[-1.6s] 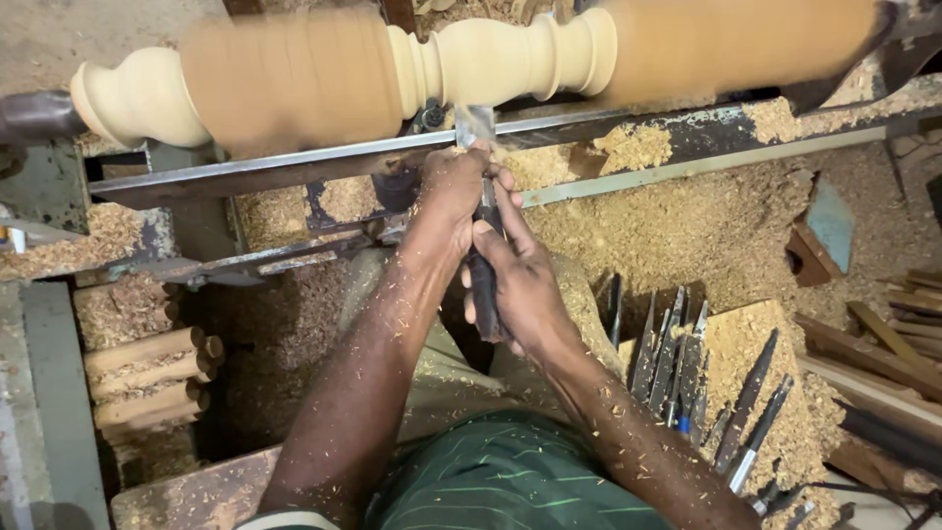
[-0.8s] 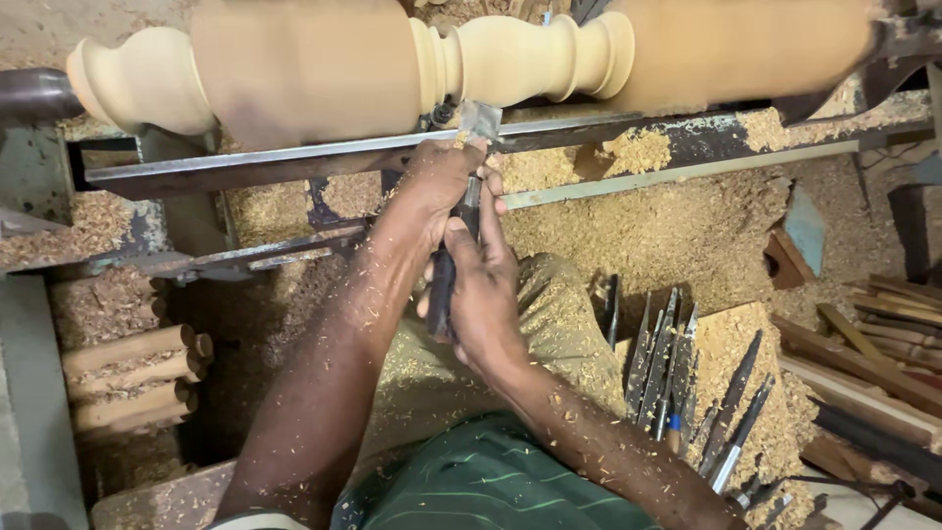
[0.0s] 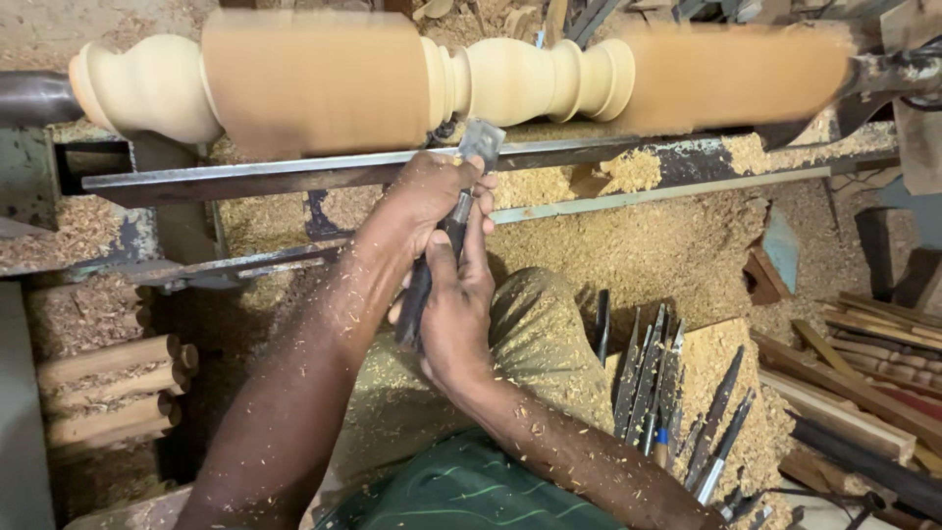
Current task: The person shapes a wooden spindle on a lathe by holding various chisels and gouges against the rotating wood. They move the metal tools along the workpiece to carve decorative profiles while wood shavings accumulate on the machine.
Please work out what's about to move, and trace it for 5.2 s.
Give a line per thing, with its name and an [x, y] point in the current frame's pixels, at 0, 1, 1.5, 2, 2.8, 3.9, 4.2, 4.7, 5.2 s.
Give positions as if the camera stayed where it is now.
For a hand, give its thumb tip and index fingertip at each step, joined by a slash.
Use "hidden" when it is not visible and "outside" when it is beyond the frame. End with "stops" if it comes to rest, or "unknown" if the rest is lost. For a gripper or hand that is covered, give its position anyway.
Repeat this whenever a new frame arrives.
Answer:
wide flat chisel with black handle: [453, 228] [454, 228] [474, 234] [502, 236] [552, 224] [585, 208] [588, 207] [589, 205] [570, 215]
left hand: [478, 159]/[489, 184] [482, 159]/[489, 179] [490, 166]/[501, 178] [503, 165]/[514, 177] [539, 164]/[549, 172] [558, 149]/[563, 162] [559, 149]/[571, 160] [562, 150]/[574, 159] [546, 157]/[559, 163]
right hand: [436, 236]/[456, 196] [444, 241]/[470, 198] [471, 247]/[496, 196] [508, 253]/[531, 198] [572, 235]/[562, 190] [609, 221]/[586, 180] [613, 218]/[590, 174] [613, 217]/[590, 175] [591, 227]/[574, 182]

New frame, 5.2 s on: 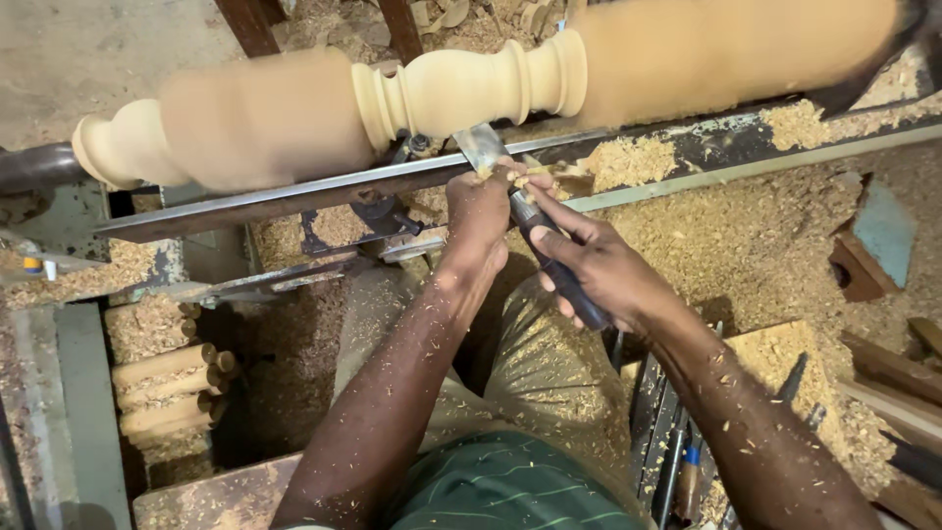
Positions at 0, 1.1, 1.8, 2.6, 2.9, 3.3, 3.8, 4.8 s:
wide flat chisel with black handle: [530, 221] [455, 246] [409, 245] [417, 246] [426, 248] [453, 247] [503, 243] [597, 191]
left hand: [508, 162]/[523, 167] [459, 169]/[474, 184] [441, 170]/[449, 181] [450, 170]/[458, 186] [457, 171]/[463, 187] [469, 174]/[477, 187] [498, 200]/[505, 210] [546, 154]/[552, 178]
right hand: [536, 234]/[528, 187] [438, 266]/[468, 209] [376, 258]/[410, 209] [385, 262]/[430, 211] [395, 261]/[440, 208] [432, 267]/[466, 207] [502, 290]/[519, 215] [611, 217]/[598, 172]

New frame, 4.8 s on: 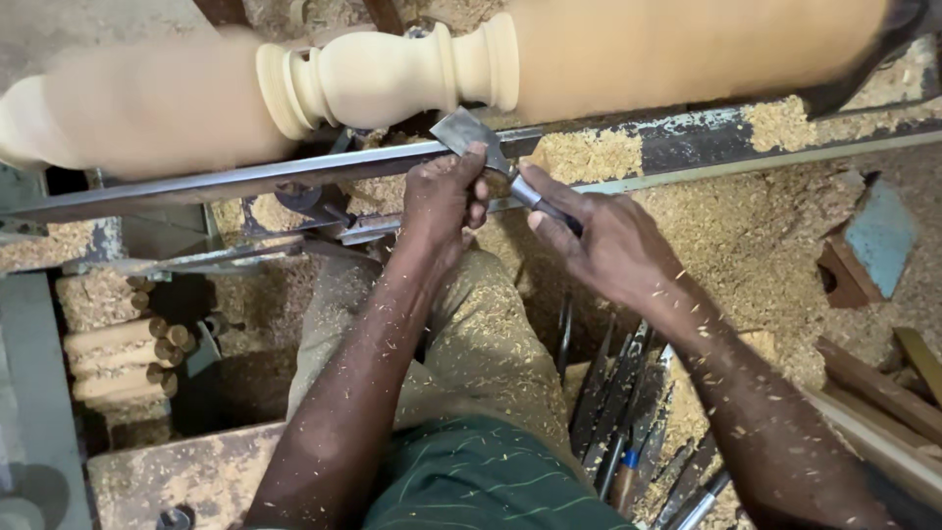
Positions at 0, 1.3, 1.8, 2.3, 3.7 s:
wide flat chisel with black handle: [530, 196] [531, 190] [503, 210] [500, 212] [537, 187]
left hand: [480, 151]/[485, 178] [482, 149]/[482, 174] [469, 154]/[469, 177] [467, 152]/[461, 177] [487, 147]/[492, 167]
right hand: [539, 226]/[532, 175] [545, 222]/[536, 170] [506, 245]/[511, 187] [497, 250]/[503, 194] [546, 216]/[534, 170]

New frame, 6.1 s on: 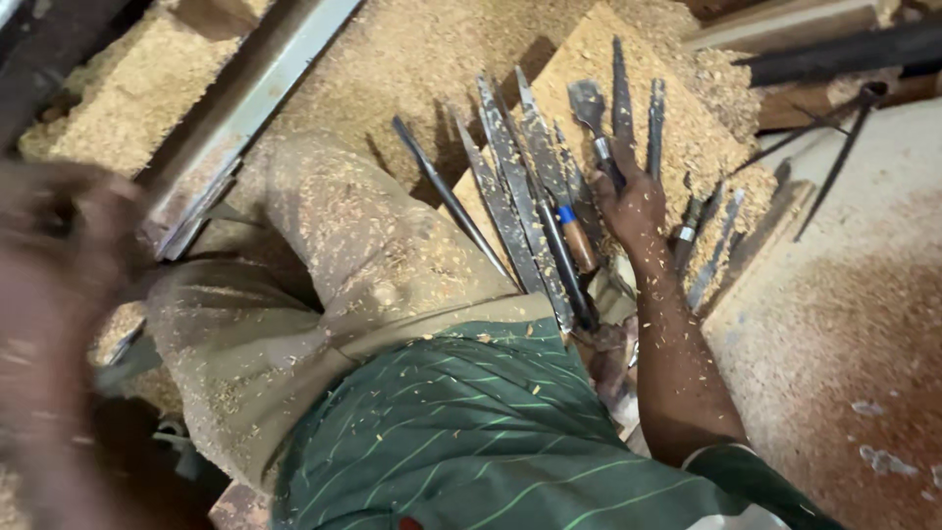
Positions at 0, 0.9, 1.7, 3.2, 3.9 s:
flat chisel with blue collar and wooden handle: [565, 213] [566, 217] [264, 202] [84, 116] [97, 79]
left hand: [123, 193]/[101, 191] [299, 283]/[293, 275] [167, 90]/[226, 103] [46, 6]/[118, 43] outside/[116, 26]
right hand: [599, 181]/[614, 144] [566, 240]/[569, 210] [305, 186]/[285, 220] [95, 98]/[120, 177] [101, 71]/[158, 159]

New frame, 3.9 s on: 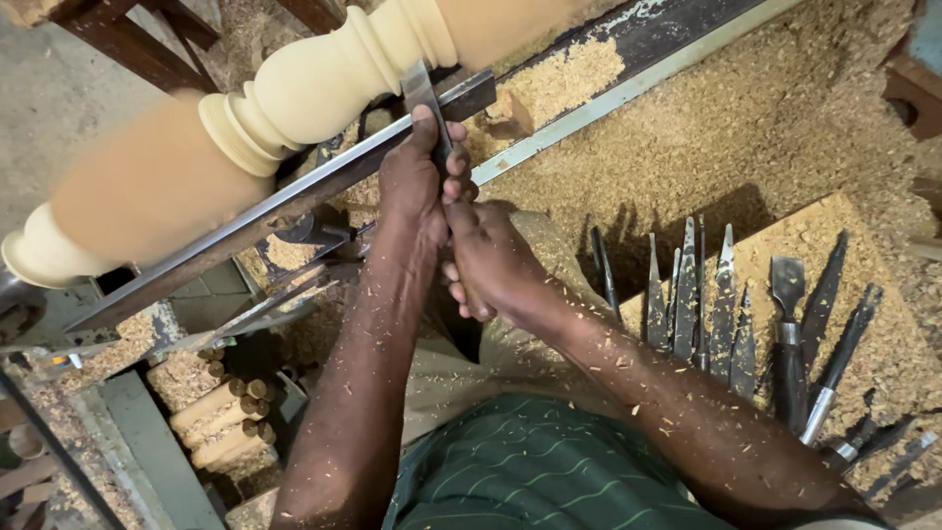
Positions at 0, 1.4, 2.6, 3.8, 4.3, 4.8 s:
flat chisel with blue collar and wooden handle: [452, 194] [462, 184] [479, 165] [529, 109] [523, 83] [521, 93]
left hand: [418, 106]/[455, 133] [415, 106]/[455, 127] [417, 102]/[462, 116] [446, 99]/[468, 124] [442, 89]/[464, 117] [442, 91]/[460, 118]
right hand: [452, 184]/[448, 243] [460, 185]/[467, 235] [479, 173]/[502, 223] [553, 126]/[517, 108] [549, 99]/[506, 78] [559, 108]/[526, 95]

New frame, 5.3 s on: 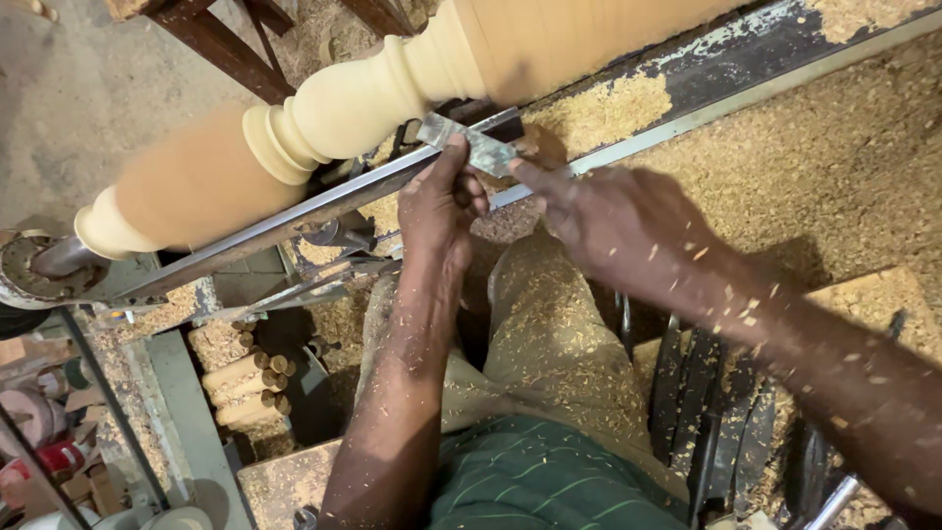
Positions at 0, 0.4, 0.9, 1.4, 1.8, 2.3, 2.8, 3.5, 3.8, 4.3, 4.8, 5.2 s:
flat chisel with blue collar and wooden handle: [530, 174] [499, 217] [839, 396] [779, 425] [779, 425] [779, 425] hidden hidden hidden hidden hidden hidden
long dark steel tool with narrow tip: [664, 386] [664, 386] [664, 386] [664, 386] [667, 471] [629, 374] [604, 279] [603, 250] [603, 244] [603, 243] [602, 235] [608, 233]
left hand: [454, 141]/[462, 163] [440, 161]/[444, 186] unknown
right hand: [548, 204]/[525, 167] [512, 254]/[503, 198] [820, 399]/[859, 373] [684, 396]/[709, 378] [657, 384]/[683, 374] [636, 402]/[664, 339] [650, 405]/[631, 294] [660, 390]/[627, 261] [662, 394]/[623, 263] [658, 394]/[623, 263] [672, 381]/[630, 253] [680, 378]/[639, 252]

